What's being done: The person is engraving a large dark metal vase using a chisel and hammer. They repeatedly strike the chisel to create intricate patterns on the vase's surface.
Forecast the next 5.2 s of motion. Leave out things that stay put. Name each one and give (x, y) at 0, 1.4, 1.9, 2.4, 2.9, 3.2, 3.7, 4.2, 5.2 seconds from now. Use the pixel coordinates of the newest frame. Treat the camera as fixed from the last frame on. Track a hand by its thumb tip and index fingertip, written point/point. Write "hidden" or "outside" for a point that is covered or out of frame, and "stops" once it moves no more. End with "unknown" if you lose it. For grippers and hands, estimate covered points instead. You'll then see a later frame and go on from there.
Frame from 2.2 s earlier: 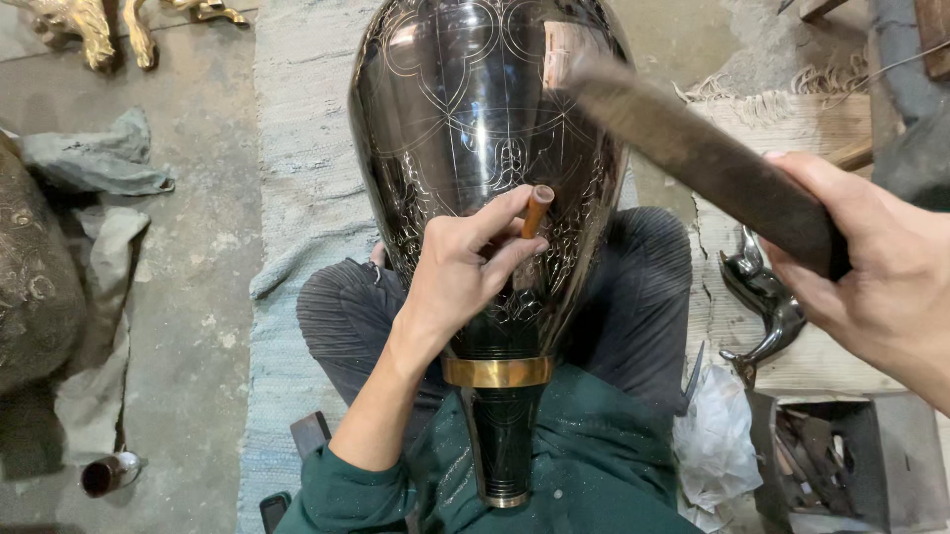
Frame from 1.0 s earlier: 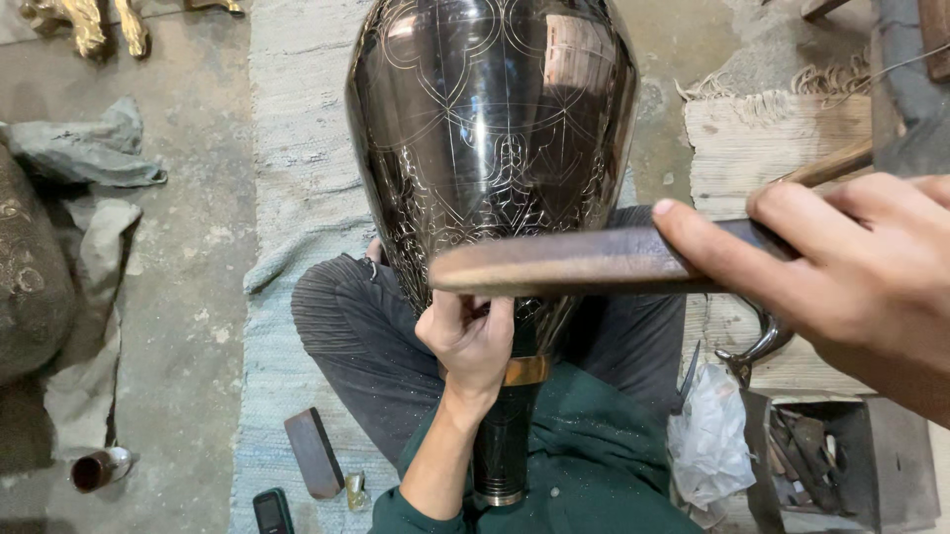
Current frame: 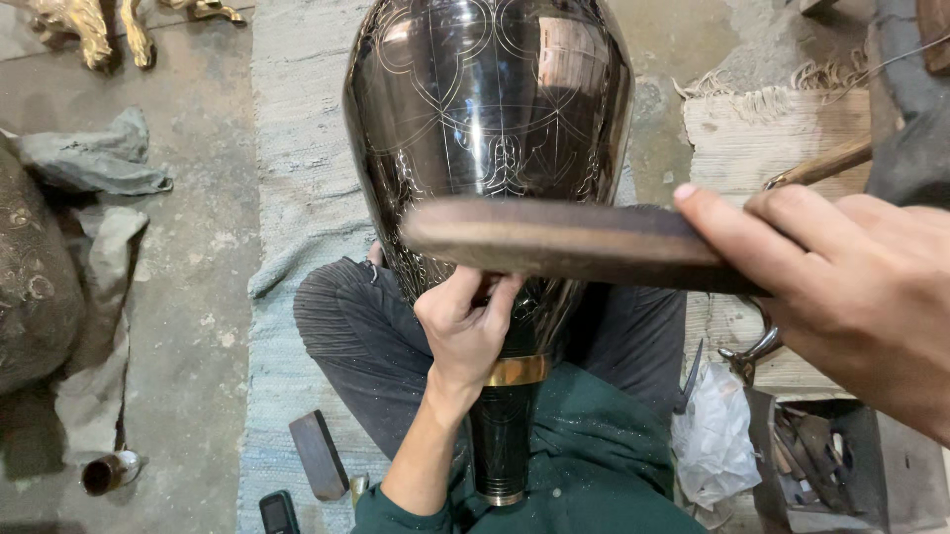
orange-handled chisel: hidden (599, 295) (571, 245) (577, 266) (584, 294) (583, 289) (536, 253) (503, 251) (529, 245)
flat wooden mallet stick: (601, 243) (689, 368) (642, 348) (735, 340) (661, 353) (684, 344) (716, 245) (657, 203) (668, 234)
left hand: (513, 269)/(503, 258) (562, 311)/(595, 292) (552, 278)/(591, 220) (558, 286)/(599, 248) (551, 307)/(599, 283) (552, 302)/(598, 278) (528, 283)/(544, 240) (513, 267)/(511, 242) (525, 271)/(537, 228)
right hand: (775, 264)/(698, 193) (668, 390)/(711, 356) (643, 400)/(668, 352) (668, 371)/(708, 347) (667, 384)/(691, 351) (675, 370)/(718, 338) (719, 295)/(761, 230) (726, 268)/(736, 180) (754, 296)/(739, 215)

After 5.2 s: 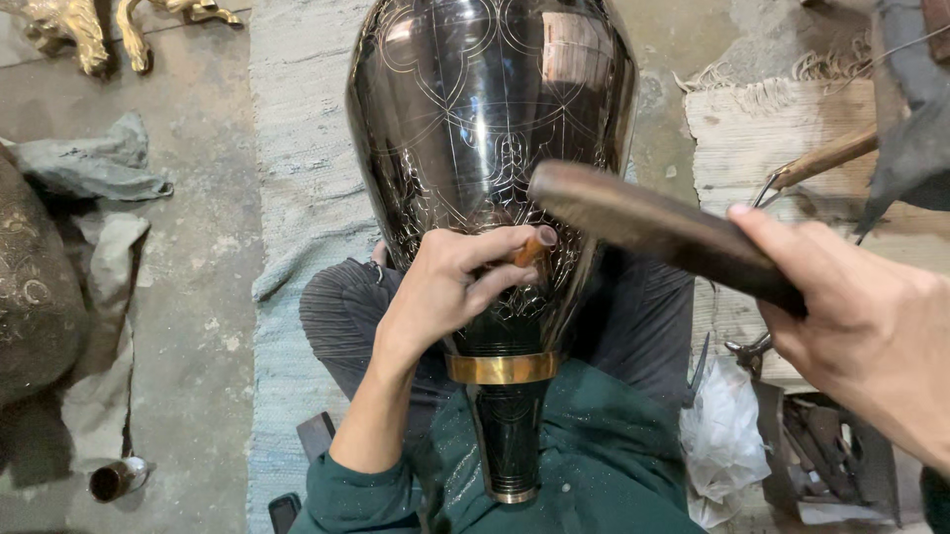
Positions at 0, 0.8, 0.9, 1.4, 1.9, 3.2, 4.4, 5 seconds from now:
orange-handled chisel: (534, 248) hidden hidden hidden (521, 236) (576, 269) (536, 251) (560, 263)
flat wooden mallet stick: (675, 234) (590, 230) (568, 219) (514, 250) (666, 231) (692, 301) (664, 308) (682, 272)
left hand: (531, 275)/(543, 231) (505, 271)/(493, 261) (507, 273)/(497, 261) (491, 279)/(478, 270) (534, 264)/(527, 217) (569, 292)/(595, 249) (541, 281)/(547, 224) (553, 288)/(571, 237)
right hand: (764, 296)/(748, 214) (735, 244)/(637, 168) (731, 238)/(639, 162) (724, 260)/(613, 185) (740, 277)/(701, 203) (750, 352)/(742, 296) (706, 369)/(705, 300) (754, 322)/(729, 251)

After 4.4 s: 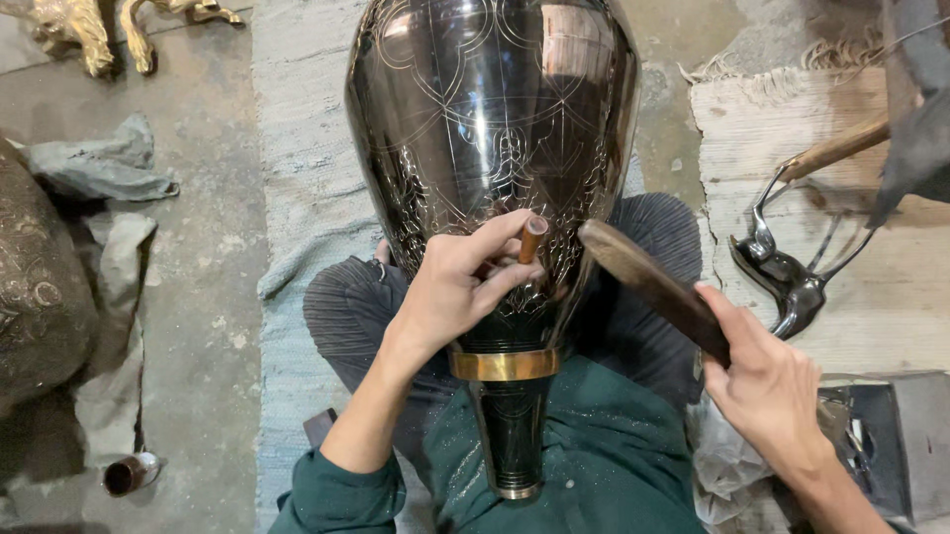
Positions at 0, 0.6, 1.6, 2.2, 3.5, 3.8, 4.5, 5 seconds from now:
orange-handled chisel: (530, 240) (553, 252) (523, 279) (529, 275) (559, 283) (569, 296) (550, 287) (496, 287)
flat wooden mallet stick: (663, 297) (679, 260) (691, 300) (698, 265) (654, 346) (759, 350) (669, 303) (635, 266)
left hand: (535, 270)/(540, 212) (547, 277)/(564, 225) (533, 298)/(527, 263) (533, 295)/(532, 258) (545, 302)/(580, 269) (549, 311)/(586, 286) (538, 309)/(566, 271) (512, 297)/(497, 293)
right hand: (707, 358)/(705, 288) (754, 309)/(726, 237) (645, 363)/(658, 340) (734, 325)/(751, 254) (684, 405)/(695, 357) (689, 378)/(716, 362) (733, 354)/(734, 301) (758, 307)/(716, 230)

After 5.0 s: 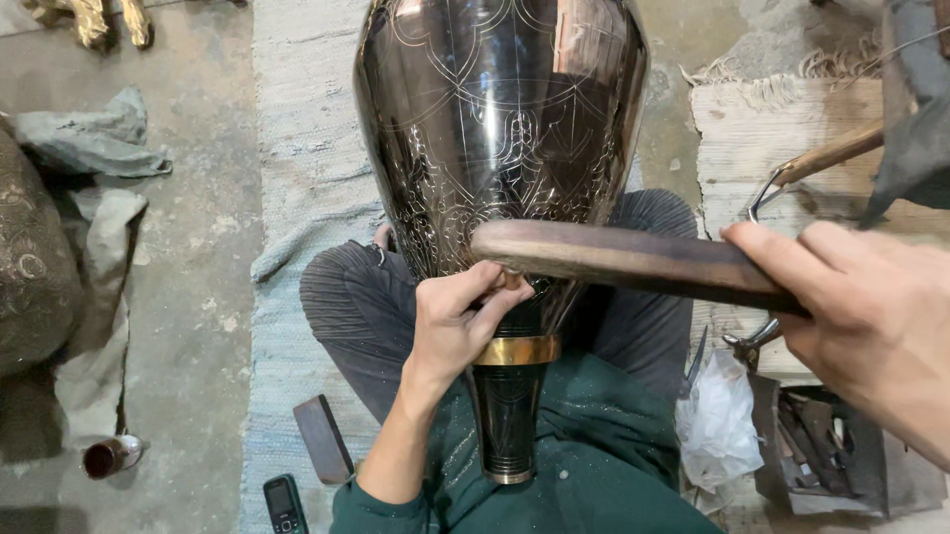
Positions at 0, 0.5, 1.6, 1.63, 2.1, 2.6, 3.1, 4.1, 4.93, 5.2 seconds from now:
orange-handled chisel: (508, 277) (472, 281) (530, 274) (532, 274) (524, 264) (528, 269) (548, 289) hidden hidden (479, 280)
flat wooden mallet stick: (646, 263) (629, 263) (671, 273) (686, 269) (681, 252) (672, 245) (675, 291) (611, 293) (653, 301) (674, 269)
left hand: (523, 288)/(509, 283) (507, 286)/(481, 268) (539, 290)/(539, 269) (539, 290)/(539, 267) (533, 280)/(528, 246) (535, 292)/(531, 258) (541, 304)/(561, 273) (501, 297)/(492, 291) (524, 306)/(518, 296) (506, 279)/(491, 267)
right hand: (764, 306)/(729, 229) (770, 304)/(723, 228) (773, 313)/(751, 237) (770, 313)/(755, 239) (768, 301)/(746, 239) (763, 298)/(738, 233) (753, 324)/(749, 275) (790, 304)/(724, 239) (783, 338)/(743, 255) (773, 321)/(745, 252)

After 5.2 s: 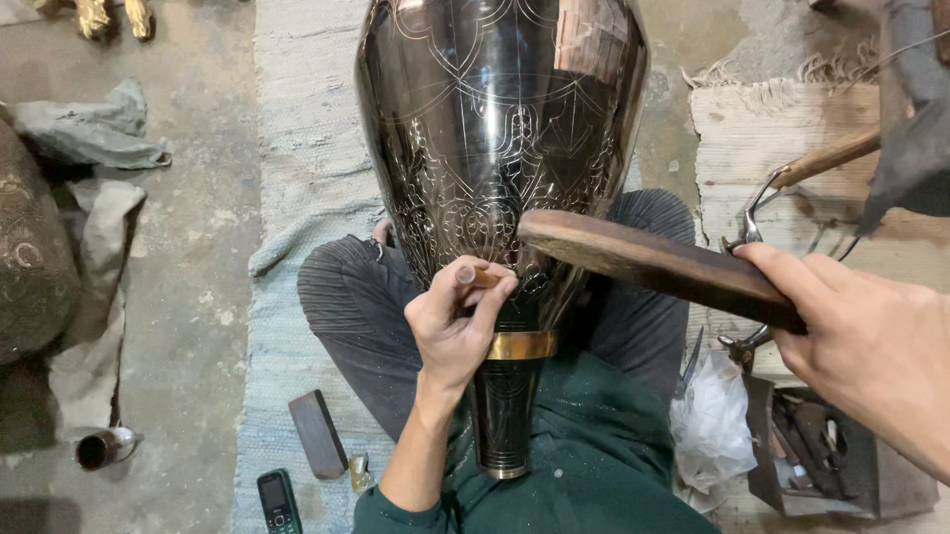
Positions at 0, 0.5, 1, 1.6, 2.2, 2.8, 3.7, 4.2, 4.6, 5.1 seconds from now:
orange-handled chisel: (478, 277) hidden hidden (532, 273) (574, 284) (564, 293) (520, 266) (552, 271) (581, 275) (593, 298)
flat wooden mallet stick: (671, 268) (653, 277) (640, 276) (681, 279) (698, 322) (681, 328) (670, 271) (649, 277) (730, 304) (667, 359)
left hand: (505, 276)/(490, 264) (521, 285)/(514, 271) (522, 286)/(510, 276) (541, 289)/(531, 266) (559, 304)/(584, 265) (555, 311)/(572, 278) (537, 282)/(522, 255) (533, 287)/(525, 272) (569, 298)/(597, 253) (570, 316)/(611, 288)
right hand: (768, 320)/(742, 252) (781, 293)/(749, 220) (803, 305)/(741, 231) (786, 341)/(759, 262) (718, 367)/(741, 323) (730, 377)/(736, 325) (734, 334)/(731, 269) (766, 332)/(752, 243) (731, 363)/(751, 313) (667, 405)/(693, 367)

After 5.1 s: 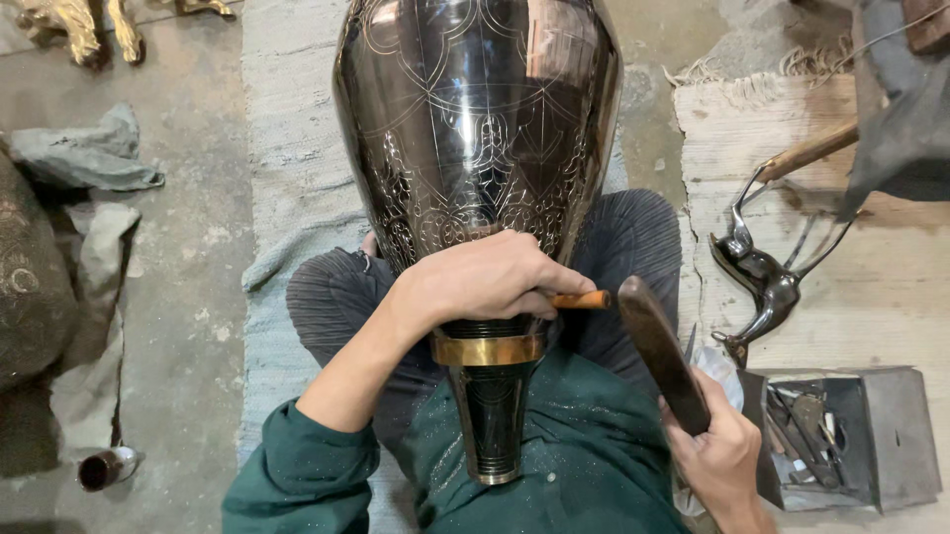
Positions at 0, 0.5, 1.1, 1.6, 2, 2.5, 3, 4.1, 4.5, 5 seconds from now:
orange-handled chisel: (579, 300) (576, 287) (517, 254) (513, 269) (497, 274) (462, 268) (553, 273) (401, 228) (329, 249) (343, 192)
flat wooden mallet stick: (663, 357) (664, 336) (647, 295) (655, 265) (668, 240) (658, 266) (682, 293) (666, 304) (610, 348) (615, 385)
left hand: (557, 319)/(597, 289) (555, 304)/(591, 274) (524, 279)/(517, 237) (526, 282)/(514, 262) (512, 283)/(497, 261) (490, 271)/(469, 247) (542, 296)/(564, 253) (433, 241)/(416, 216) (345, 254)/(349, 250) (354, 190)/(354, 161)
right hand: (665, 404)/(690, 364) (668, 386)/(700, 352) (699, 357)/(694, 301) (760, 301)/(739, 223) (771, 311)/(747, 223) (769, 334)/(742, 250) (682, 353)/(708, 319) (655, 375)/(686, 331) (598, 393)/(633, 335) (652, 143)/(629, 137)

